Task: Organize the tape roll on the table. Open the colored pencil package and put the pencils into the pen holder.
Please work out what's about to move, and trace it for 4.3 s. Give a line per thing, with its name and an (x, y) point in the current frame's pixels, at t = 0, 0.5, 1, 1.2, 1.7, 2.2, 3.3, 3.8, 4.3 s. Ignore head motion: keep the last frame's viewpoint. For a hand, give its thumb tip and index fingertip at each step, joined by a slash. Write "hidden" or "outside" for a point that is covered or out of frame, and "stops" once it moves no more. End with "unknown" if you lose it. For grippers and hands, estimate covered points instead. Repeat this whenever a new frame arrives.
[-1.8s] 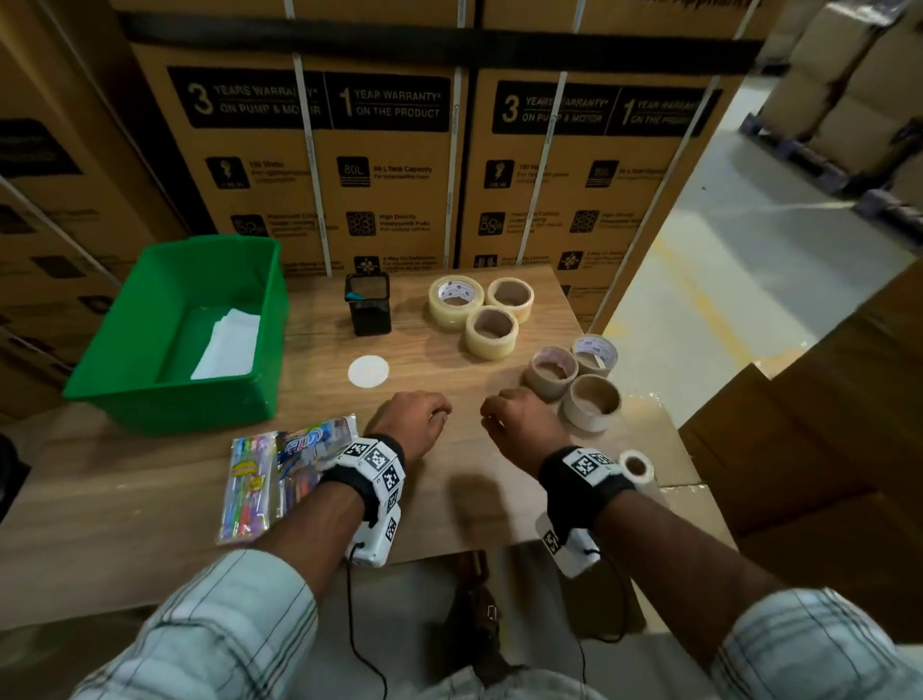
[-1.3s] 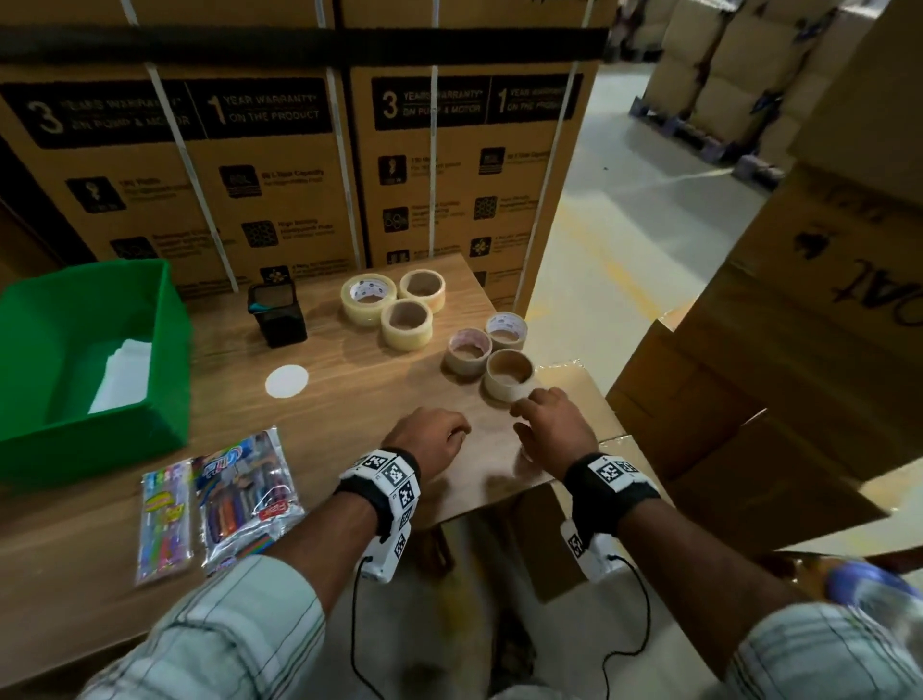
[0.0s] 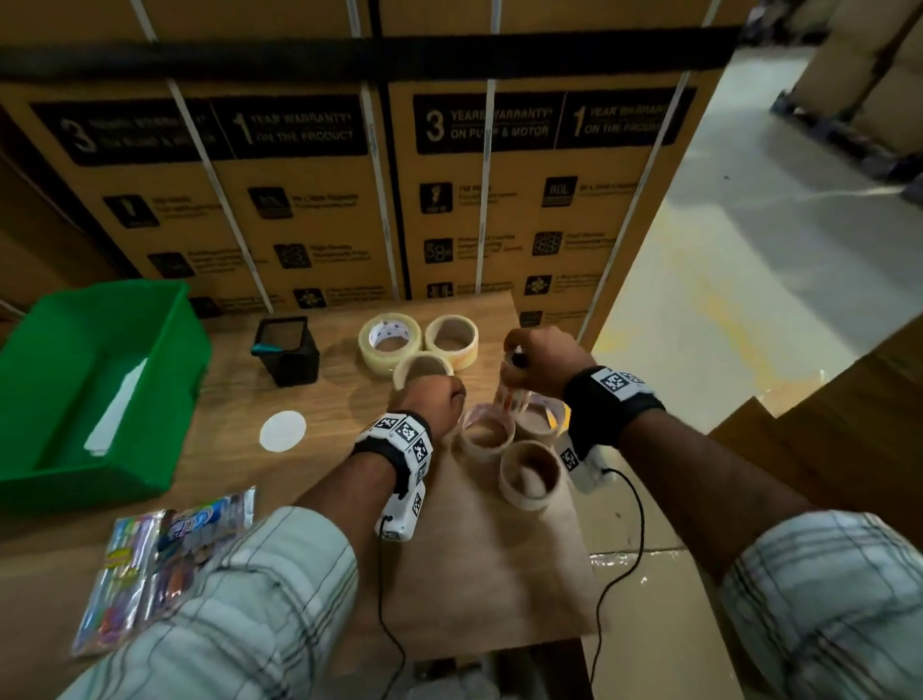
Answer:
small white and red label roll: (513, 380) (502, 341) stops
narrow pencil package with yellow tab: (118, 580) (118, 580) (118, 580) (118, 580) (118, 580) (118, 580) (171, 538) (175, 534) (135, 541)
left hand: (460, 395)/(462, 397) (470, 357)/(468, 364) (465, 350)/(465, 354) (461, 351)/(462, 353) (381, 441)/(386, 436) (195, 590)/(211, 580) (124, 609)/(98, 556) (119, 612)/(96, 570) (73, 609)/(70, 594)
right hand: (505, 369)/(510, 353) (501, 328)/(500, 311) (494, 341)/(493, 302) (495, 337)/(496, 309) (418, 467)/(414, 447) (282, 597)/(278, 575) (134, 652)/(135, 612) (143, 631)/(152, 599) (117, 631)/(118, 607)

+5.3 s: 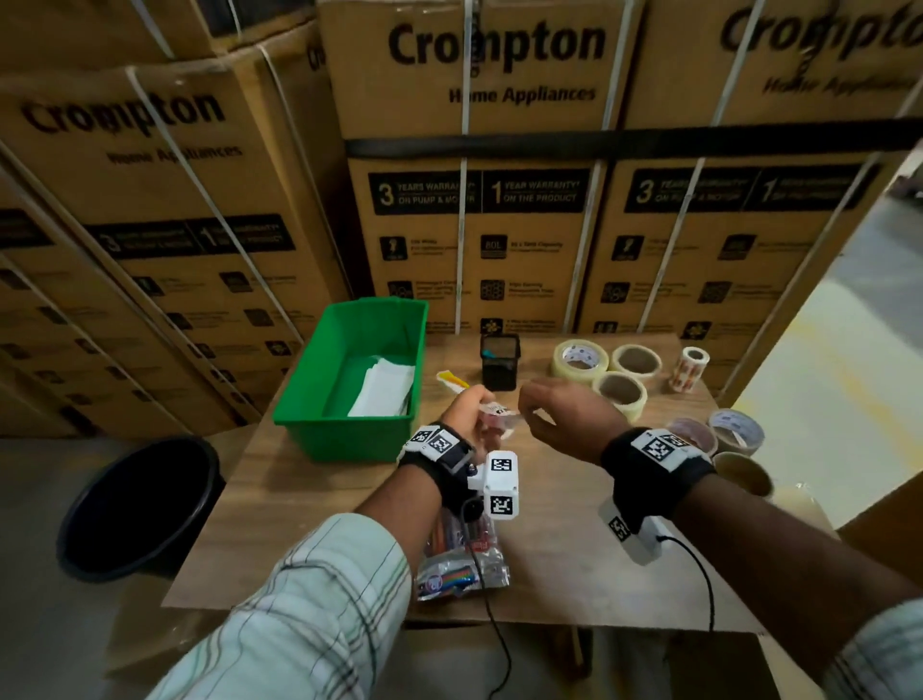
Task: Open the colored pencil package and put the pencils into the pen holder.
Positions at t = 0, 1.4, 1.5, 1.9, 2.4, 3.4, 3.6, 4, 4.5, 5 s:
narrow pencil package with yellow tab: (479, 400) (401, 366) (396, 369) (413, 361) (451, 360) (435, 332) (443, 329) (463, 339) (511, 363) (518, 379)
blue and purple pencils: hidden (453, 395) (452, 395) (478, 360) (520, 334) (505, 344) (512, 340) stops
left hand: (491, 400)/(493, 411) (418, 364)/(421, 357) (412, 366)/(416, 358) (427, 352)/(431, 348) (463, 352)/(470, 354) (444, 329)/(451, 331) (455, 328)/(463, 331) (495, 345)/(493, 366) (522, 395)/(496, 337) (510, 402)/(500, 378)
right hand: (530, 418)/(530, 419) (457, 384)/(453, 380) (454, 386)/(448, 384) (492, 357)/(496, 355) (557, 312)/(555, 312) (506, 333)/(505, 305) (476, 344)/(479, 318) (502, 340)/(498, 331) (527, 362)/(515, 349) (556, 332)/(551, 316)

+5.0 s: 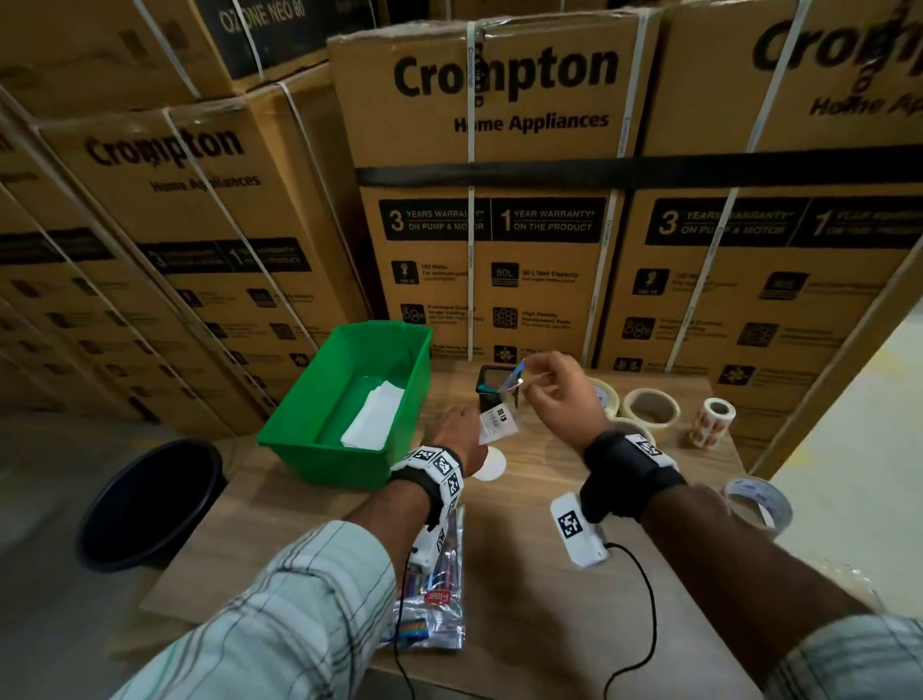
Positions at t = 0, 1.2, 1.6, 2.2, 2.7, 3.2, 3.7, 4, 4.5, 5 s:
narrow pencil package with yellow tab: (495, 424) (430, 401) (431, 392) (441, 405) (451, 408) (446, 405) (467, 402) (478, 422) (479, 432) (478, 430)
green pencils: hidden hidden hidden (474, 414) (487, 418) (491, 412) (524, 356) (499, 367) stops
left hand: (484, 448)/(479, 420) (431, 402)/(435, 392) (437, 396)/(436, 388) (437, 406)/(433, 395) (445, 410)/(445, 399) (441, 409)/(437, 396) (453, 406)/(452, 394) (466, 427)/(466, 418) (470, 438)/(471, 423) (468, 438)/(470, 422)
right hand: (529, 381)/(526, 363) (476, 425)/(474, 416) (475, 413)/(476, 401) (466, 420)/(469, 412) (480, 426)/(480, 413) (507, 421)/(503, 412) (560, 374)/(557, 373) (526, 374)/(528, 369) (517, 354)/(516, 354) (518, 361)/(508, 353)

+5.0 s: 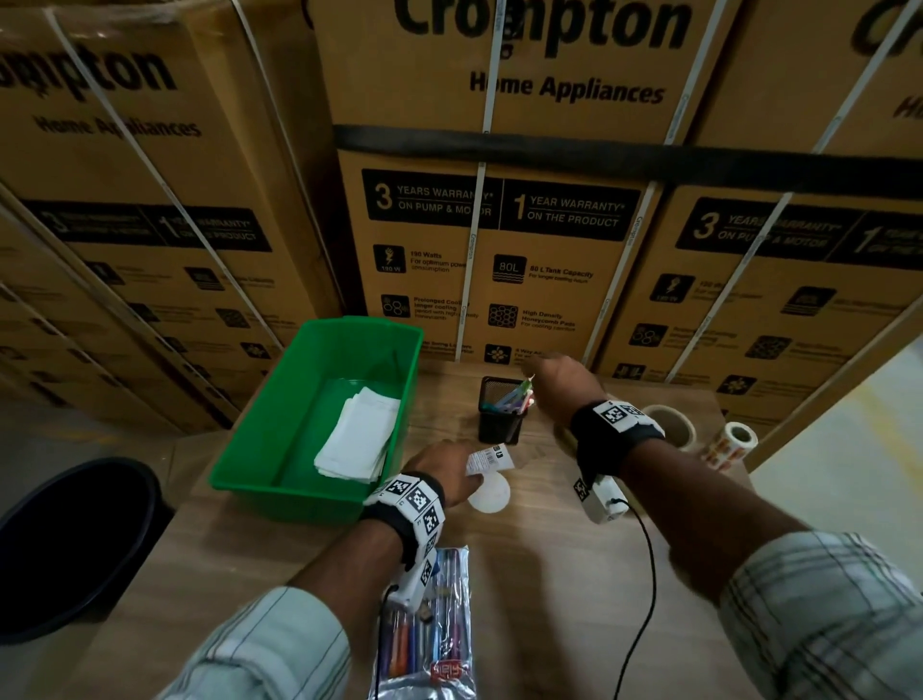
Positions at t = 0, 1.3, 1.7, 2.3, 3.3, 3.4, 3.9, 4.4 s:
narrow pencil package with yellow tab: (485, 460) (519, 484) (664, 553) (690, 610) (709, 597) stops
left hand: (479, 477)/(478, 453) (546, 526)/(505, 470) (677, 604)/(634, 526) (715, 662)/(705, 632) (631, 658)/(618, 614) (573, 662)/(561, 620) (419, 697)/(408, 636) (407, 679)/(392, 629)
right hand: (538, 384)/(524, 373) (543, 484)/(539, 476) (718, 557)/(726, 557) (762, 653)/(775, 678) (682, 665)/(686, 648) (633, 678)/(635, 659) outside/(452, 675) outside/(430, 678)

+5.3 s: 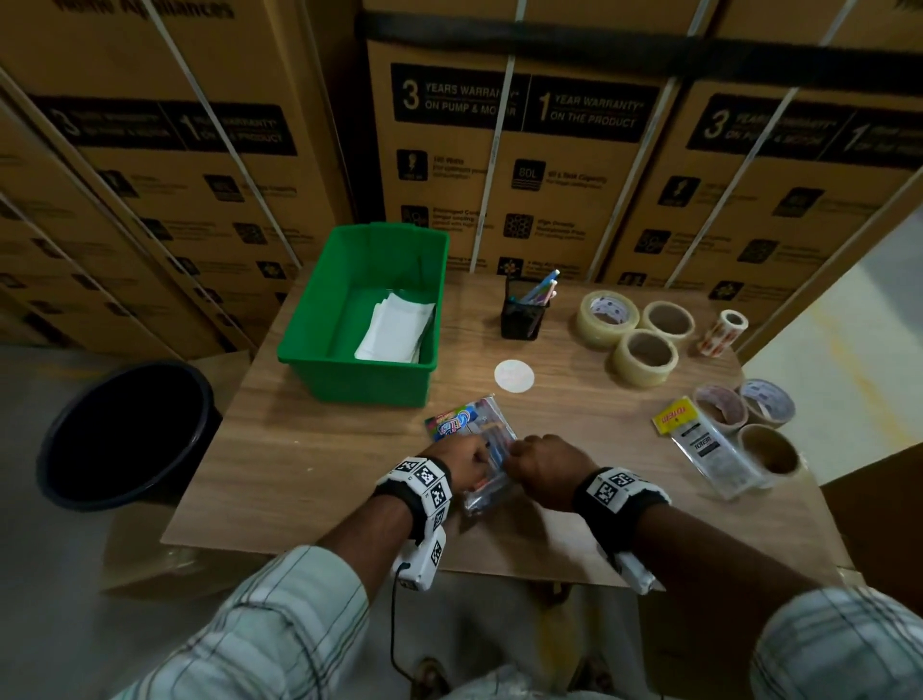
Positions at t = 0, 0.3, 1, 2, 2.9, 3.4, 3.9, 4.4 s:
wide silver colored pencil package: (479, 450) (511, 403) (555, 349) (516, 374) (550, 363) (556, 388) (546, 386) (537, 377)
left hand: (482, 464)/(482, 462) (522, 408)/(511, 420) (546, 365)/(544, 368) (527, 350)/(517, 355) (551, 347)/(553, 356) (554, 368)/(553, 375) (547, 366)/(545, 371) (535, 350)/(533, 354)
right hand: (530, 492)/(521, 477) (556, 404)/(542, 396) (549, 329)/(559, 359) (529, 329)/(535, 348) (572, 352)/(558, 361) (571, 395)/(551, 390) (563, 395)/(542, 388) (552, 376)/(538, 367)

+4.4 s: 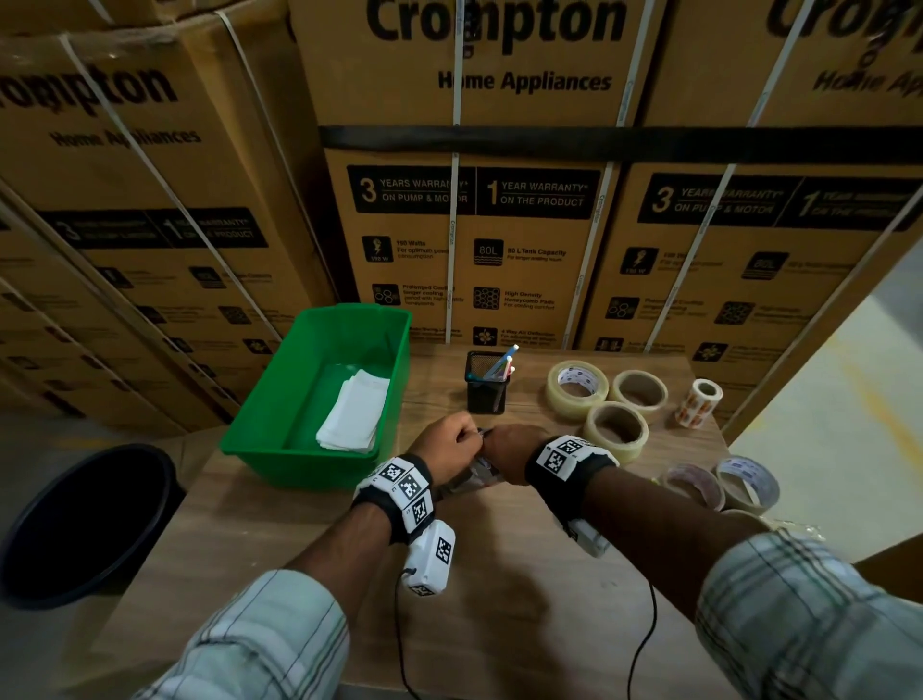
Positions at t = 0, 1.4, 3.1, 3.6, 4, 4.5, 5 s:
wide silver colored pencil package: (477, 468) (474, 424) (479, 420) (469, 467) (465, 473) (463, 490) (459, 467)
grey pencil with reddish tip: hidden (497, 315) hidden (497, 365) stops
left hand: (477, 437)/(470, 444) (462, 406)/(462, 416) (471, 400)/(467, 414) (477, 430)/(467, 439) (473, 433)/(461, 441) (475, 439)/(464, 446) (460, 421)/(453, 431)
right hand: (495, 465)/(484, 454) (521, 282)/(517, 283) (497, 392)/(493, 408) (488, 459)/(477, 448) unknown

